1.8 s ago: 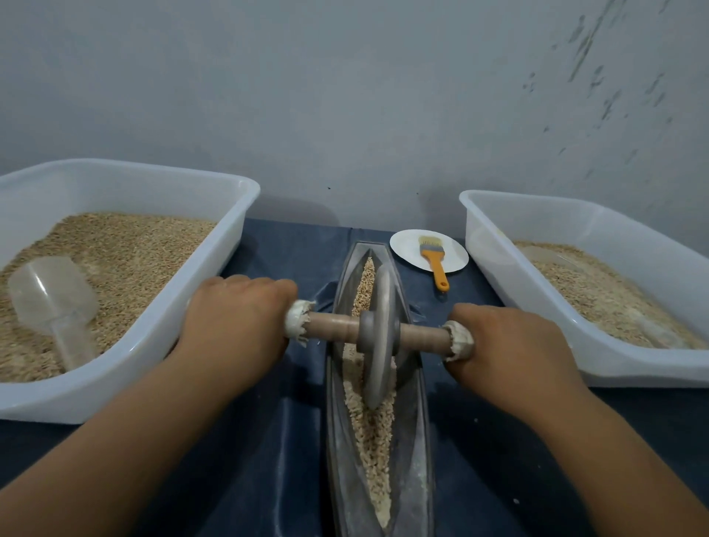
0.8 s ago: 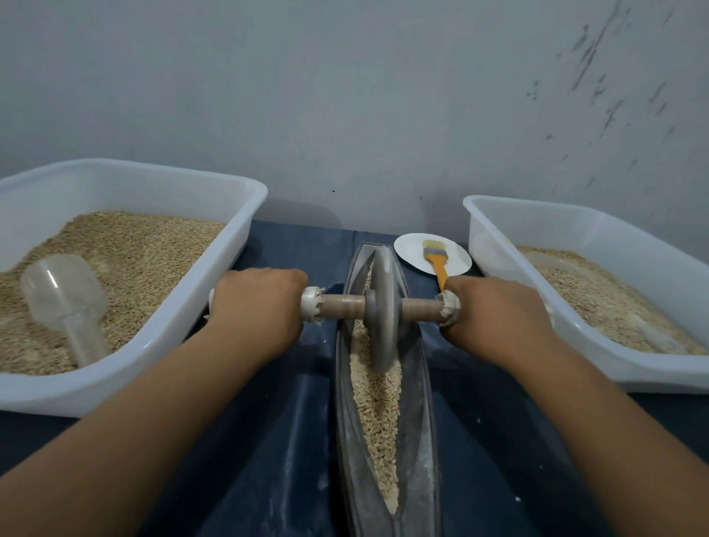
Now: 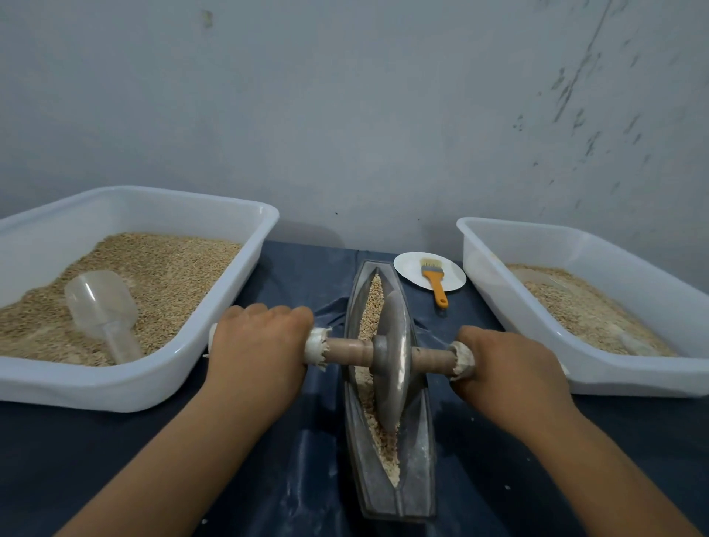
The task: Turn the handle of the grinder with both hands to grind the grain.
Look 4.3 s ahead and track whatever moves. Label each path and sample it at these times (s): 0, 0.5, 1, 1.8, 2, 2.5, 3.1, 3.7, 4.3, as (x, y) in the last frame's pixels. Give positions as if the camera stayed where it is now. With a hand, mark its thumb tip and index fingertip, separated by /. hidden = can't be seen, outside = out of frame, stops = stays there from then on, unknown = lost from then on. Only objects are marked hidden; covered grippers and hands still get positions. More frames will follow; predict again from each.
metal grinding wheel with wooden axle handles: (394, 355) (397, 365) (398, 382) (387, 316) (380, 317) (390, 356) (409, 393) (390, 287) (394, 340)
left hand: (295, 345)/(296, 342) (287, 365)/(292, 357) (273, 391)/(276, 381) (304, 304)/(305, 302) (296, 315)/(297, 311) (289, 345)/(287, 344) (268, 402)/(270, 388) (311, 279)/(314, 274) (305, 320)/(305, 320)
right hand: (454, 369)/(467, 363) (457, 380)/(469, 376) (466, 390)/(483, 388) (438, 322)/(451, 321) (440, 320)/(453, 319) (450, 363)/(467, 362) (483, 416)/(504, 407) (442, 300)/(447, 298) (451, 359)/(465, 356)

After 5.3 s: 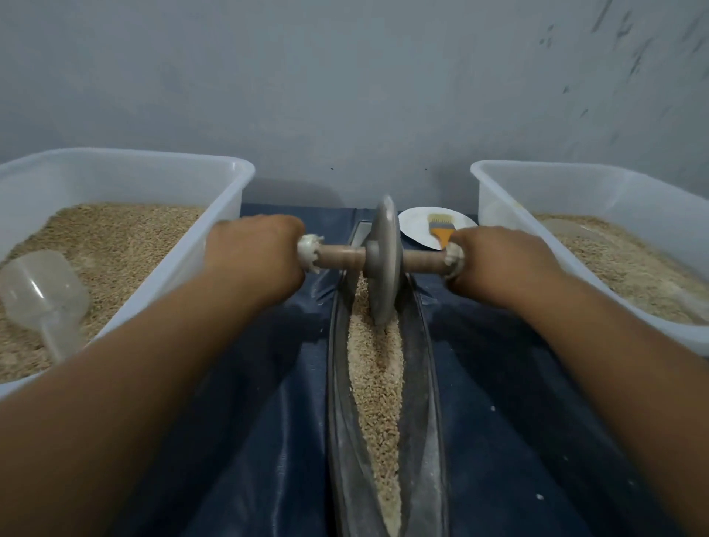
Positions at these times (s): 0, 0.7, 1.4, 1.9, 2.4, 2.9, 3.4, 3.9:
metal grinding wheel with wooden axle handles: (384, 260) (385, 309) (390, 345) (397, 369) (394, 361) (382, 247) (379, 282) (379, 336)
left hand: (296, 255)/(287, 255) (280, 303)/(272, 305) (272, 332)/(267, 331) (256, 372)/(247, 371) (278, 362)/(275, 359) (310, 245)/(310, 239) (299, 282)/(298, 277) (289, 330)/(285, 327)
right hand: (454, 269)/(460, 266) (460, 312)/(476, 310) (477, 355)/(494, 351) (498, 389)/(520, 385) (458, 379)/(471, 366) (434, 253)/(439, 247) (434, 286)/(447, 279) (443, 344)/(462, 337)

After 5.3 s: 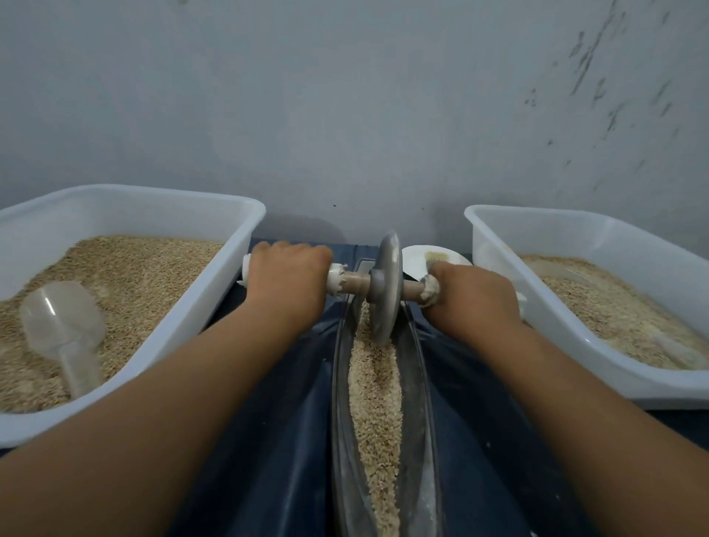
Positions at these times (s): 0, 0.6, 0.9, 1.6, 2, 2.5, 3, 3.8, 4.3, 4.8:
metal grinding wheel with wooden axle handles: (387, 287) (373, 370) (385, 405) (379, 368) (373, 287) (373, 308) (386, 371) (391, 373) (384, 292) (390, 347)
left hand: (317, 279)/(318, 272) (288, 370)/(283, 369) (278, 412)/(268, 412) (286, 377)/(282, 370) (305, 289)/(307, 285) (300, 310)/(302, 307) (293, 358)/(291, 356) (286, 375)/(282, 365) (307, 288)/(308, 283) (301, 328)/(299, 330)
right hand: (428, 296)/(434, 291) (434, 371)/(453, 364) (458, 417)/(481, 414) (430, 372)/(446, 361) (426, 291)/(438, 289) (428, 309)/(438, 302) (444, 379)/(460, 375) (442, 387)/(457, 371) (434, 297)/(438, 293) (443, 358)/(457, 351)

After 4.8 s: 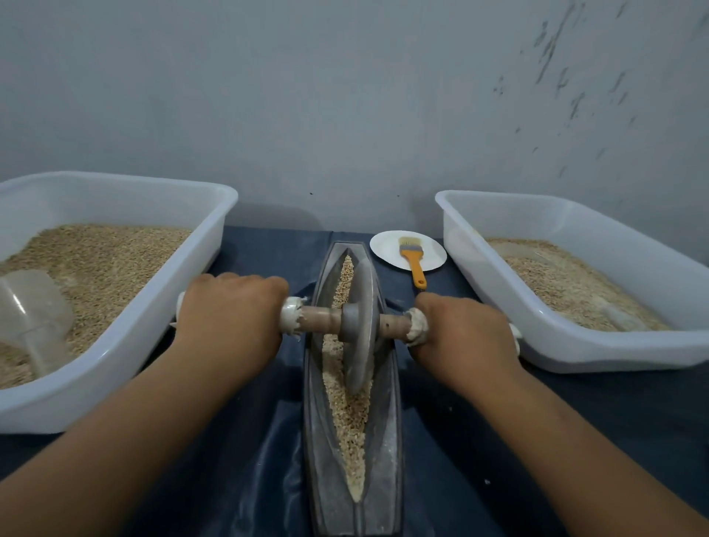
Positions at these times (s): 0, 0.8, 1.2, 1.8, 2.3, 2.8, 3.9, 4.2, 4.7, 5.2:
metal grinding wheel with wooden axle handles: (360, 323) (372, 378) (374, 369) (359, 262) (352, 285) (356, 321) (368, 374) (366, 359) (355, 267) (348, 338)
left hand: (274, 308)/(270, 309) (245, 372)/(242, 374) (246, 365)/(251, 360) (285, 255)/(290, 251) (279, 284)/(280, 280) (270, 311)/(270, 310) (258, 362)/(252, 366) (262, 344)/(259, 349) (283, 270)/(284, 264) (258, 345)/(251, 345)
right hand: (411, 333)/(423, 325) (442, 397)/(463, 398) (439, 393)/(454, 389) (408, 272)/(409, 266) (405, 287)/(412, 283) (419, 327)/(427, 324) (439, 397)/(454, 393) (437, 394)/(445, 378) (411, 270)/(411, 265) (420, 337)/(428, 331)

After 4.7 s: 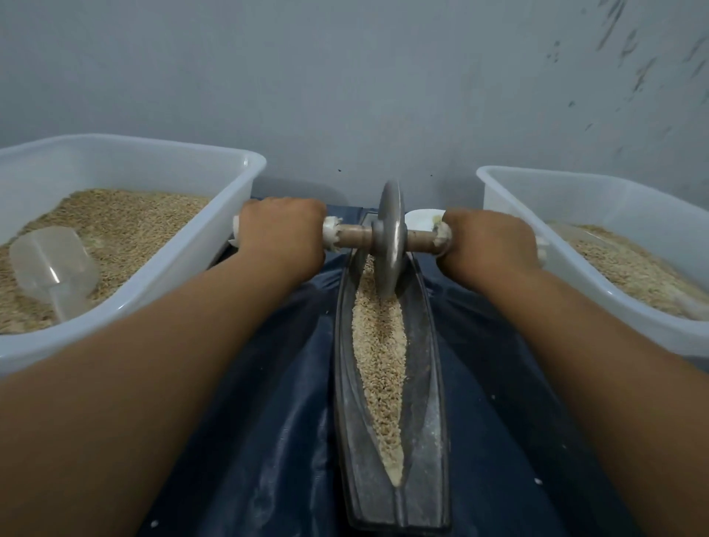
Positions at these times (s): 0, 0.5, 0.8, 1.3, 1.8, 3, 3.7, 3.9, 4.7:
metal grinding wheel with wooden axle handles: (389, 239) (382, 312) (397, 355) (388, 274) (391, 255) (395, 338) (391, 288) (393, 261) (394, 292)
left hand: (311, 239)/(313, 232) (284, 315)/(277, 313) (260, 376)/(253, 356) (299, 264)/(298, 263) (309, 250)/(309, 245) (259, 341)/(260, 337) (297, 272)/(296, 272) (305, 251)/(306, 247) (304, 272)/(301, 270)
right hand: (451, 246)/(451, 240) (462, 316)/(475, 309) (489, 369)/(507, 356) (450, 284)/(462, 279) (452, 269)/(453, 259) (484, 365)/(512, 356) (456, 295)/(474, 292) (451, 269)/(465, 268) (461, 309)/(478, 305)

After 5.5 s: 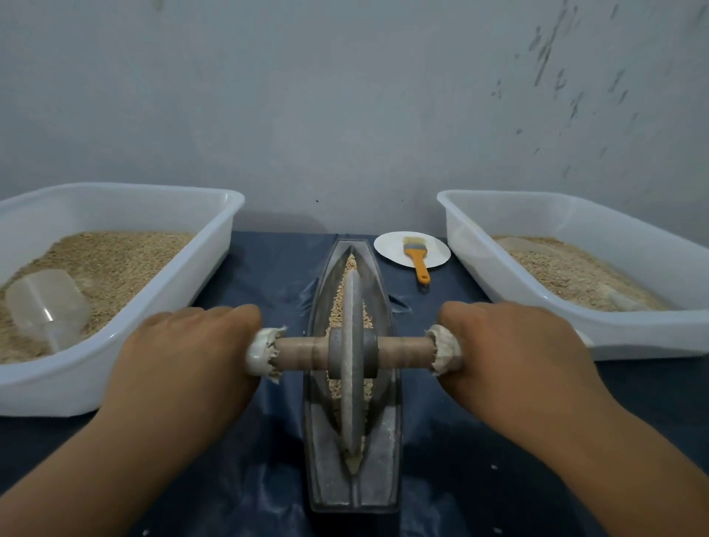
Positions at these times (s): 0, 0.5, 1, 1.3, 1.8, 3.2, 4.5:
metal grinding wheel with wooden axle handles: (352, 353) (351, 274) (354, 287) (349, 313) (355, 339) (361, 311) (350, 262)
left hand: (240, 373)/(235, 363) (278, 279)/(275, 277) (275, 290)/(271, 288) (260, 325)/(257, 322) (249, 350)/(247, 346) (264, 305)/(262, 306) (270, 274)/(272, 270)
right hand: (429, 351)/(456, 346) (413, 271)/(415, 264) (418, 292)/(426, 286) (417, 313)/(431, 306) (432, 353)/(445, 342) (429, 323)/(448, 320) (421, 273)/(422, 259)

